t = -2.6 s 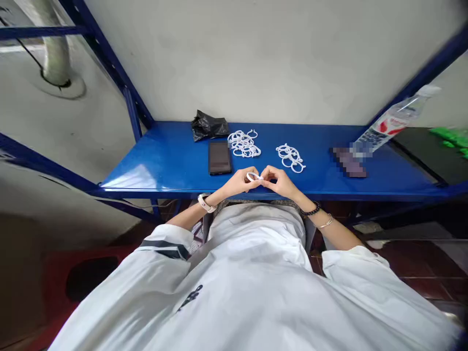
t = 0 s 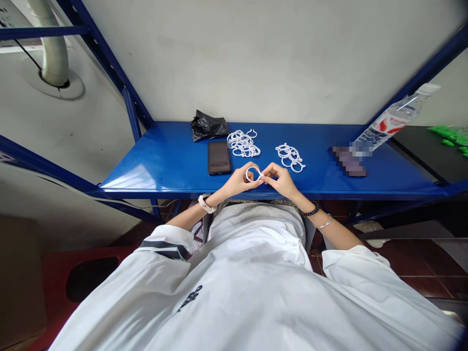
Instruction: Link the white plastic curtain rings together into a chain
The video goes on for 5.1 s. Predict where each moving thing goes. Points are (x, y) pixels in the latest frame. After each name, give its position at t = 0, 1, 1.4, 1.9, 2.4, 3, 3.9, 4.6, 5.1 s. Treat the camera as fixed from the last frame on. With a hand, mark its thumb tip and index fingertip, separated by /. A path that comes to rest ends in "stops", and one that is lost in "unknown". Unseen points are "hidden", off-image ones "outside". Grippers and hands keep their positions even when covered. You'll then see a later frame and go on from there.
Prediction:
white plastic curtain ring: (253, 175) (252, 178) (251, 179) (253, 175) (291, 154) hidden hidden hidden hidden
white plastic curtain ring: hidden hidden hidden hidden hidden (253, 151) (257, 167) (251, 176) (251, 174)
left hand: (266, 182)/(259, 174) (264, 179)/(246, 183) (266, 179)/(245, 183) (266, 180)/(254, 179) (262, 178)/(255, 184) (262, 178)/(255, 184) (260, 175)/(254, 156) (260, 178)/(260, 172) (263, 178)/(259, 171)
right hand: (259, 178)/(263, 176) (260, 179)/(262, 188) (259, 180)/(262, 189) (262, 174)/(262, 182) (296, 153)/(298, 157) (256, 154)/(254, 153) (265, 161)/(265, 162) (257, 174)/(258, 170) (257, 173)/(259, 170)

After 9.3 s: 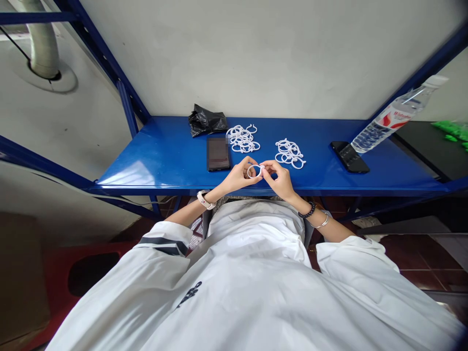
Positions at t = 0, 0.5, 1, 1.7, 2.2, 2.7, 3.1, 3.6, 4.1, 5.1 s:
left hand: (265, 177)/(258, 168) (264, 176)/(258, 166) (263, 171)/(259, 168) (260, 166)/(257, 178) (258, 162)/(251, 182) (261, 164)/(251, 183) (267, 179)/(257, 179) (265, 179)/(257, 181) (263, 174)/(257, 165) (261, 172)/(261, 159)

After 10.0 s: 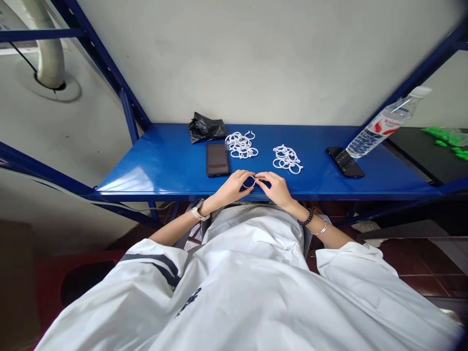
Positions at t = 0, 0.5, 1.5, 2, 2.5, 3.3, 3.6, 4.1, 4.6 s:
left hand: (253, 186)/(256, 176) (256, 188)/(256, 174) (255, 187)/(256, 172) (254, 185)/(250, 183) (254, 185)/(250, 185) (256, 190)/(254, 174) (256, 188)/(255, 176) (256, 189)/(256, 177) (256, 188)/(256, 173)

